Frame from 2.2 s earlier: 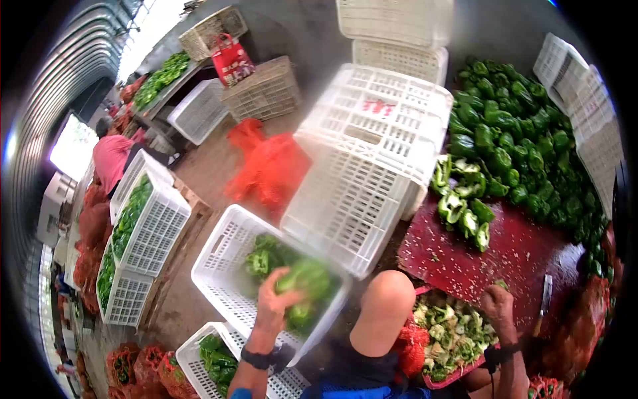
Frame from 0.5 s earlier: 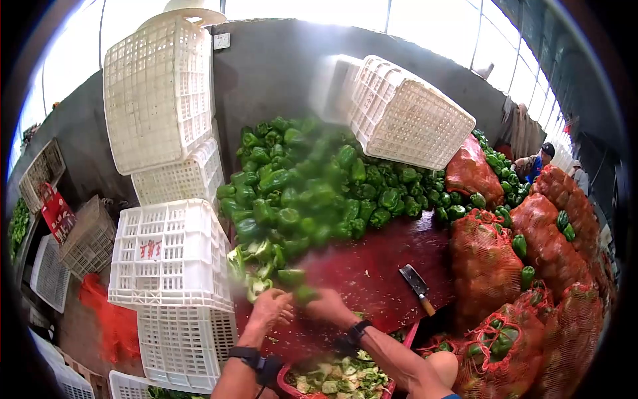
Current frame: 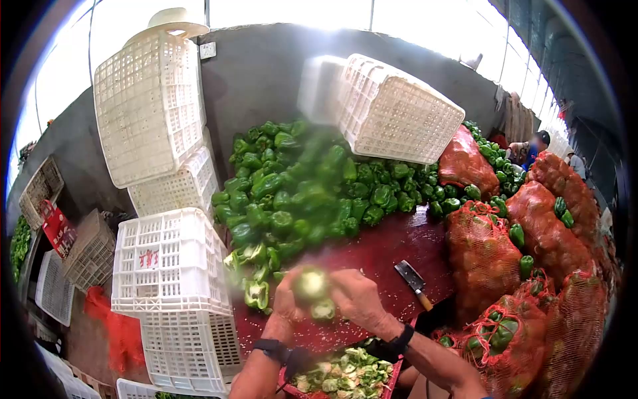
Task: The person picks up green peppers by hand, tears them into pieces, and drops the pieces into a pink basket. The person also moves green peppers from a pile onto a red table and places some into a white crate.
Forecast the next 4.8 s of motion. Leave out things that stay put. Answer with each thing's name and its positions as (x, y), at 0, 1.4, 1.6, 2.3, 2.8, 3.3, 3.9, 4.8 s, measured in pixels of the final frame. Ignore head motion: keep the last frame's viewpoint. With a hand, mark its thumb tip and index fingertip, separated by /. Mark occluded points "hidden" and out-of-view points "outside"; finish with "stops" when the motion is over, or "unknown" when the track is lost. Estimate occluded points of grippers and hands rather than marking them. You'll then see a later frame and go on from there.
cut green bell pepper: (311, 284) (353, 294) (341, 289) (351, 290) (353, 296) (350, 290) (354, 294) (346, 284)
left hand: (298, 270)/(308, 267) (348, 276)/(350, 277) (342, 297)/(344, 277) (350, 278)/(352, 281) (347, 274)/(350, 283) (349, 278)/(340, 281) (356, 292)/(346, 290) (348, 281)/(344, 277)
right hand: (337, 290)/(332, 283) (362, 291)/(362, 292) (354, 298)/(362, 297) (356, 298)/(360, 294) (366, 287)/(367, 304) (350, 295)/(353, 283) (357, 299)/(361, 295) (348, 293)/(354, 288)

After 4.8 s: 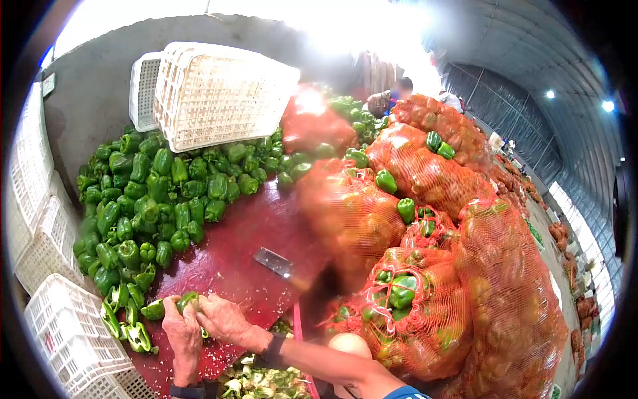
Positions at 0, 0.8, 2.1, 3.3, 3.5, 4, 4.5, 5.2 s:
cut green bell pepper: (189, 305) (187, 304) (193, 303) (190, 317) (190, 317) (189, 312) (194, 312) (151, 306)
left hand: (187, 303)/(182, 299) (183, 308)/(178, 296) (188, 306)/(184, 295) (176, 305)/(177, 300) (173, 306)/(175, 302) (181, 311)/(176, 301) (193, 313)/(189, 305) (144, 296)/(148, 296)
right hand: (198, 313)/(202, 305) (190, 307)/(197, 303) (192, 304)/(196, 298) (202, 311)/(186, 297) (203, 310)/(186, 297) (193, 312)/(193, 303) (198, 310)/(197, 299) (205, 335)/(198, 330)

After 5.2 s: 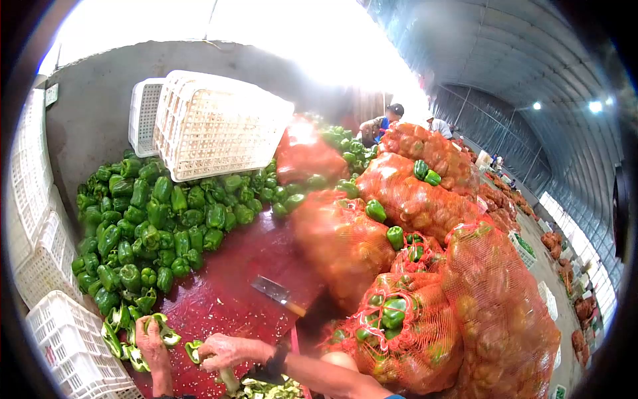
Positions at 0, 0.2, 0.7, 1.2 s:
cut green bell pepper: (158, 328) (175, 331) (168, 327) (122, 325)
left hand: (151, 319)/(154, 319) (173, 325)/(175, 325) (164, 323)/(166, 322) (111, 318)/(115, 314)
right hand: (210, 356)/(203, 351) (190, 345)/(188, 336) (180, 351)/(182, 347) (188, 296)/(186, 295)

